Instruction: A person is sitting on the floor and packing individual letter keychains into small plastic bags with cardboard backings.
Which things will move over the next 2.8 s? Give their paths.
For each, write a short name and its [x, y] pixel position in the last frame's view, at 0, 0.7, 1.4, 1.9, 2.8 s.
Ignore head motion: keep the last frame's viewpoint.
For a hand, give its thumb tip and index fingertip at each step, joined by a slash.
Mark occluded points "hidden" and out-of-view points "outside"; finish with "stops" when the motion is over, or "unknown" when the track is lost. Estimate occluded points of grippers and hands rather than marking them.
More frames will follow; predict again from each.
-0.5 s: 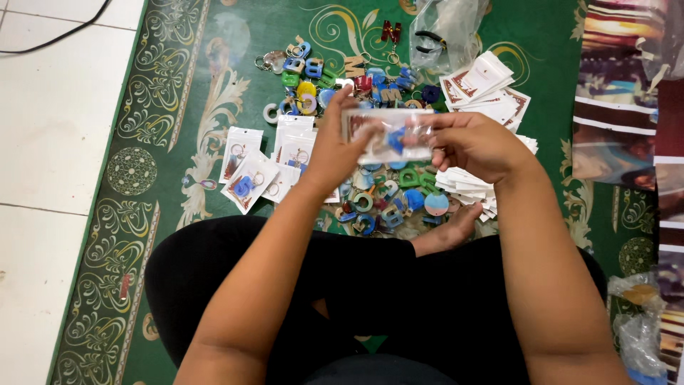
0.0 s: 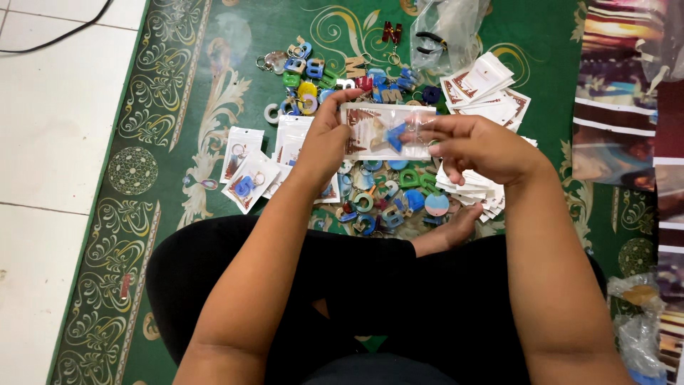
small plastic bag with white patterned backing: [389, 133] [389, 132] [393, 137] [383, 123] [393, 152]
blue and cream letter keychain: [392, 136] [392, 134] [381, 141] [373, 127] [391, 165]
left hand: [343, 138]/[354, 95] [346, 142]/[364, 103] [357, 135]/[366, 107] [363, 130]/[360, 100] [398, 138]/[395, 130]
right hand: [440, 149]/[411, 127] [446, 140]/[414, 122] [438, 156]/[399, 125] [432, 123]/[416, 118] [401, 131]/[405, 125]

